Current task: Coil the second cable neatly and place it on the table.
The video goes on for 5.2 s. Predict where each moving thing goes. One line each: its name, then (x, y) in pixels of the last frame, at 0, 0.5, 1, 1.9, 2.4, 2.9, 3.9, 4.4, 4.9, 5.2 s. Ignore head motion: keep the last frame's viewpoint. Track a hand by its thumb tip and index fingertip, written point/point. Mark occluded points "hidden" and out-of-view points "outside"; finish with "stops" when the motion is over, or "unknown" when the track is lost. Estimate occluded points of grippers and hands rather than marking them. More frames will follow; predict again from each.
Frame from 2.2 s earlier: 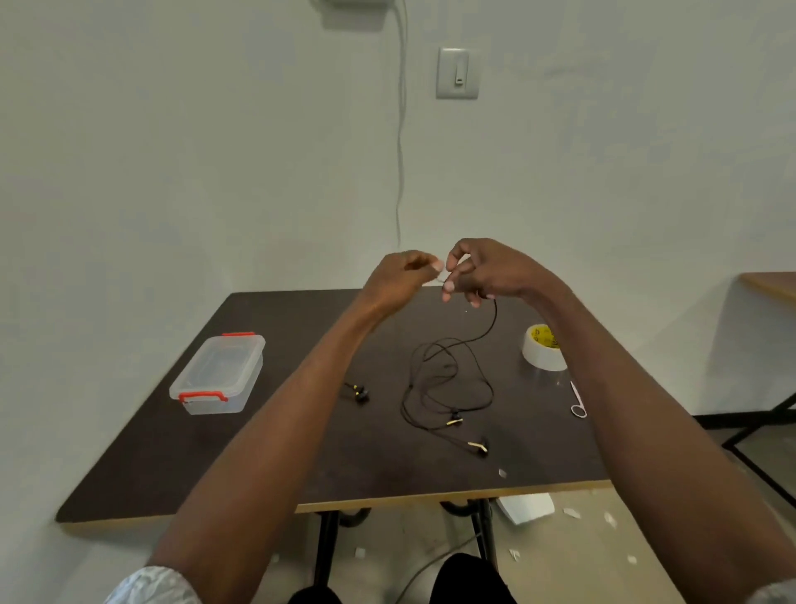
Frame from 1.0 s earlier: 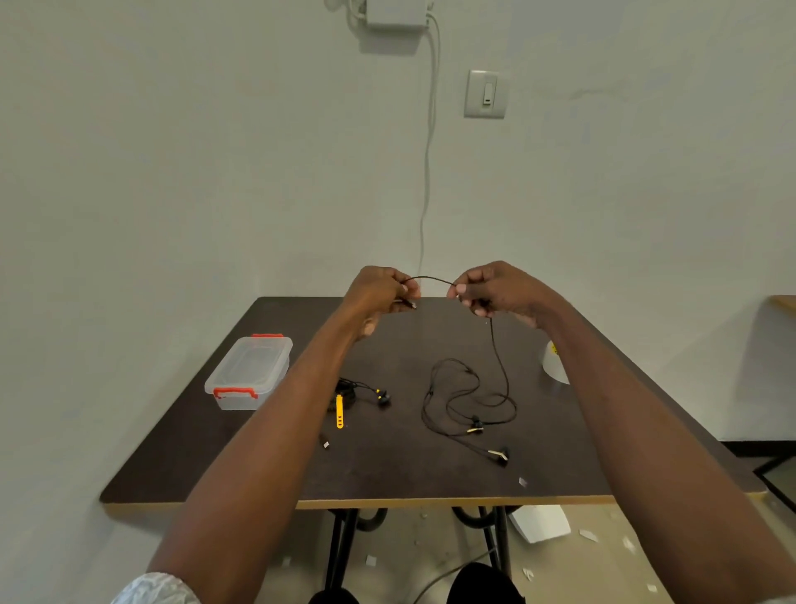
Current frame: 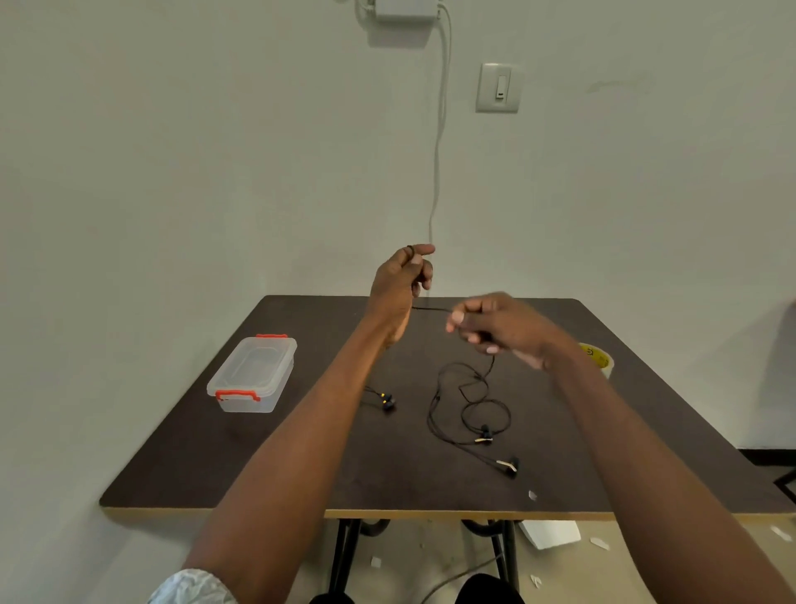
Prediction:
black earphone cable with gold earbuds: (470, 396) (475, 391) (468, 390) (454, 377) (514, 341) (480, 408) (429, 340) (450, 319) (417, 325) (417, 335)
left hand: (415, 262)/(432, 255) (456, 280)/(459, 300) (407, 266)/(421, 261) (401, 264)/(407, 249) (456, 292)/(474, 310) (410, 268)/(405, 252) (399, 271)/(391, 253) (444, 309)/(462, 333) (405, 276)/(411, 263) (413, 320)/(416, 304)
right hand: (452, 317)/(448, 332) (468, 265)/(464, 277) (459, 298)/(456, 314) (449, 329)/(449, 346) (488, 244)/(479, 260) (439, 349)/(441, 368) (438, 352)/(431, 368) (461, 285)/(454, 294) (439, 358)/(433, 373) (437, 350)/(433, 358)

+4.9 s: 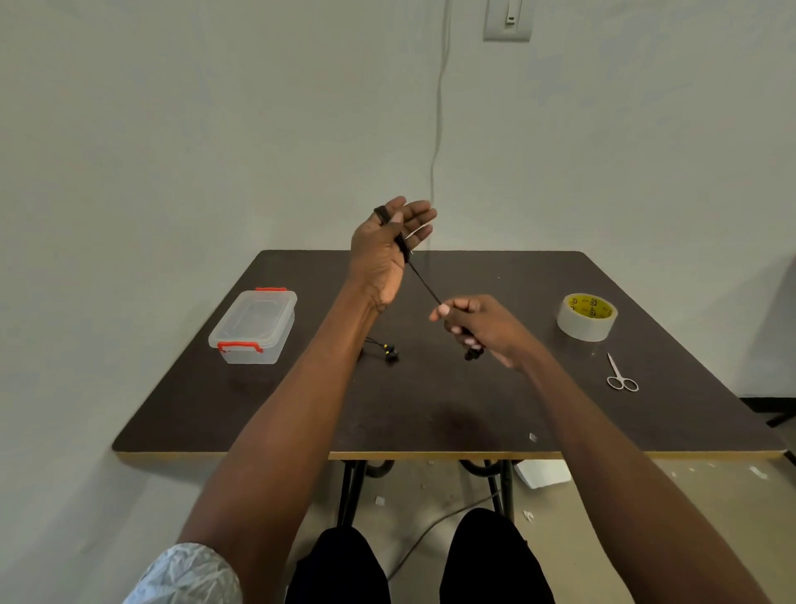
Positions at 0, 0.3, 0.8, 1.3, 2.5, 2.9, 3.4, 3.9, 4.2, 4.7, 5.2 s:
black earphone cable with gold earbuds: (417, 271) (416, 283) (434, 294) (435, 300) (442, 321) (448, 322) (452, 322) (458, 346) (464, 355) (463, 364) (491, 356)
left hand: (404, 219)/(410, 205) (412, 267)/(415, 251) (436, 278)/(442, 295) (430, 281)/(430, 294) (451, 291)/(439, 309) (454, 285)/(448, 299) (453, 293)/(456, 305) (457, 325)/(458, 325) (452, 349)/(448, 349) (454, 353)/(440, 354) (434, 334)/(437, 350)
right hand: (439, 305)/(433, 321) (437, 297)/(434, 305) (441, 261)/(432, 266) (435, 293)/(426, 289) (447, 310)/(444, 310) (450, 310)/(445, 307) (456, 319)/(448, 311) (461, 335)/(450, 337) (473, 347)/(469, 347) (473, 350)/(468, 350) (492, 346)/(482, 337)

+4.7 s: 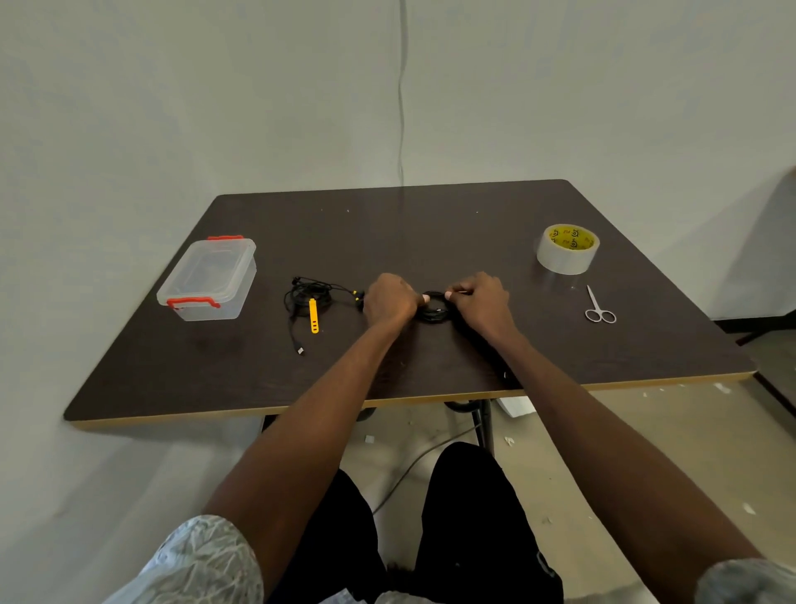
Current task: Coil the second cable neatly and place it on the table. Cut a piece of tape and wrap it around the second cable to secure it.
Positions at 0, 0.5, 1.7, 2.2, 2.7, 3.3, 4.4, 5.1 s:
black earphone cable with gold earbuds: (433, 308) (462, 297) (462, 297) (462, 297) hidden hidden hidden hidden
clear tape roll with yellow core: (567, 248) (567, 248) (579, 245) (576, 228) (554, 243) (554, 250) (550, 263) (558, 269)
left hand: (429, 296)/(415, 298) (407, 277)/(411, 293) (505, 242)/(510, 245) (487, 244)/(499, 251) (513, 245)/(512, 264) (503, 269)/(509, 270) (497, 271)/(504, 273) (500, 273)/(504, 274)
right hand: (449, 291)/(445, 291) (470, 287)/(459, 277) (579, 244)/(587, 254) (586, 256)/(579, 254) (554, 261)/(556, 261) (558, 265)/(559, 267) (554, 277)/(554, 277) (588, 313)/(608, 311)

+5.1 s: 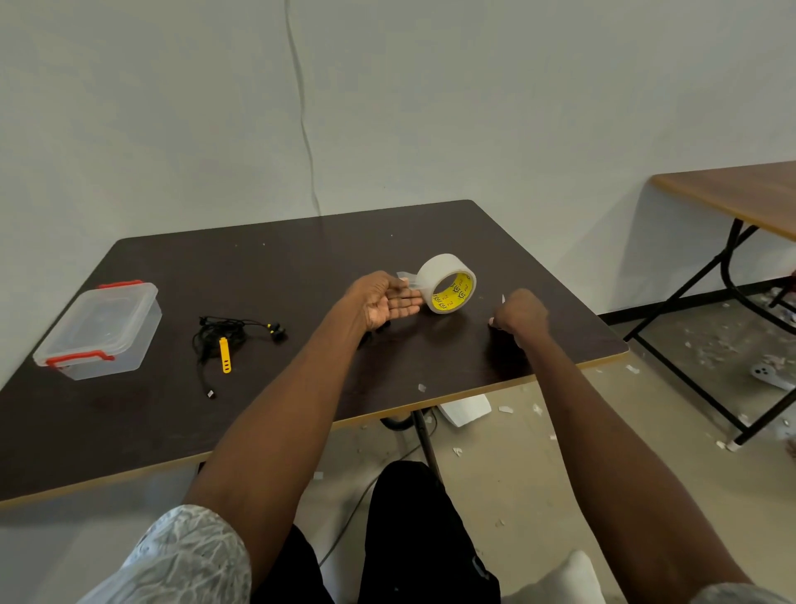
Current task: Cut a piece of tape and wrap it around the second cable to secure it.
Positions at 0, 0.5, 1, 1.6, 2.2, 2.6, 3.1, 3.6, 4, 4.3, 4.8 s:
small silver scissors: (501, 311) (418, 291) (423, 310) (421, 316) (419, 308) stops
right hand: (492, 319)/(508, 315) (433, 291)/(418, 298) (418, 309)/(412, 319) (418, 308)/(407, 333) (413, 308)/(405, 325) (415, 308)/(408, 325) (416, 310)/(408, 328) (416, 309)/(409, 326) stops

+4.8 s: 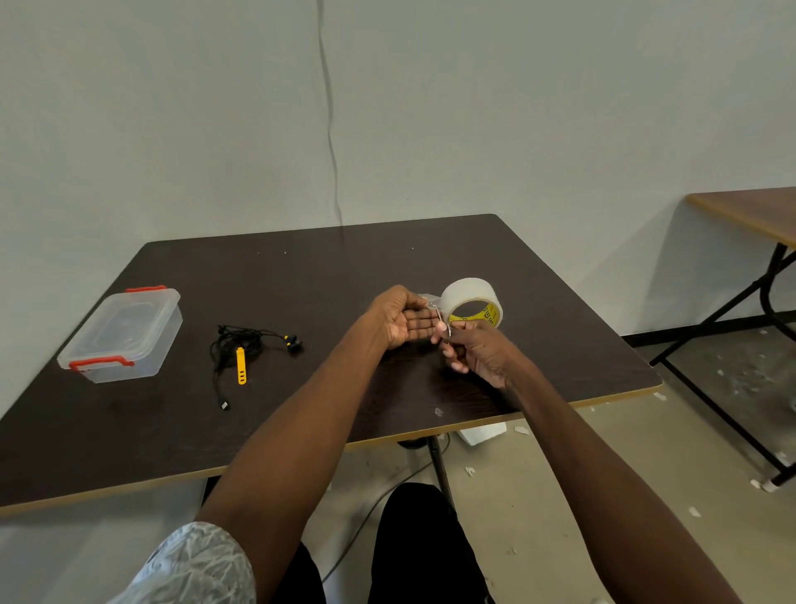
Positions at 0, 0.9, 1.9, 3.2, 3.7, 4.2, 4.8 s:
right hand: (435, 327)/(432, 343) (437, 330)/(430, 348) (443, 319)/(440, 344) (445, 336)/(441, 343) (445, 322)/(442, 342) (447, 307)/(441, 341) (445, 309)/(442, 336)

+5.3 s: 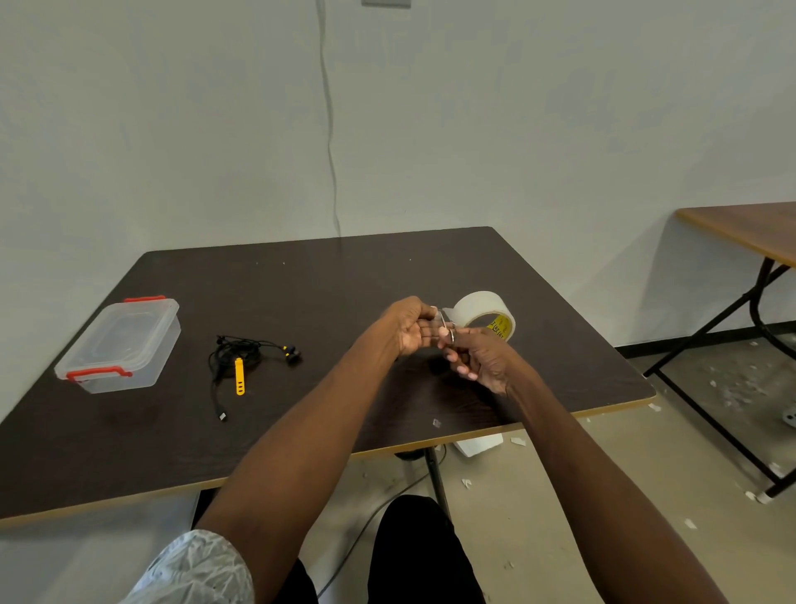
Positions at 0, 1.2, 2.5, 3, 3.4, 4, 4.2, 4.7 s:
clear tape roll with yellow core: (484, 315) (481, 313) (485, 313) (490, 312) (475, 320) (425, 341) stops
small silver scissors: (448, 329) (450, 332) (461, 376) stops
small piece of clear tape: hidden hidden (434, 312) (436, 300) (416, 297) (393, 303) (377, 304) (364, 304)
left hand: (432, 318)/(442, 318) (429, 323)/(443, 321) (432, 319)/(443, 317) (436, 311)/(436, 307) (415, 302)/(417, 303) (391, 303)/(393, 307) (376, 306)/(378, 309) (362, 307)/(364, 316)
right hand: (441, 331)/(439, 348) (442, 319)/(440, 347) (474, 361)/(474, 356) (519, 310)/(520, 318) (499, 312)/(504, 319) (393, 283)/(394, 296) (377, 298)/(380, 302) (370, 300)/(373, 301)

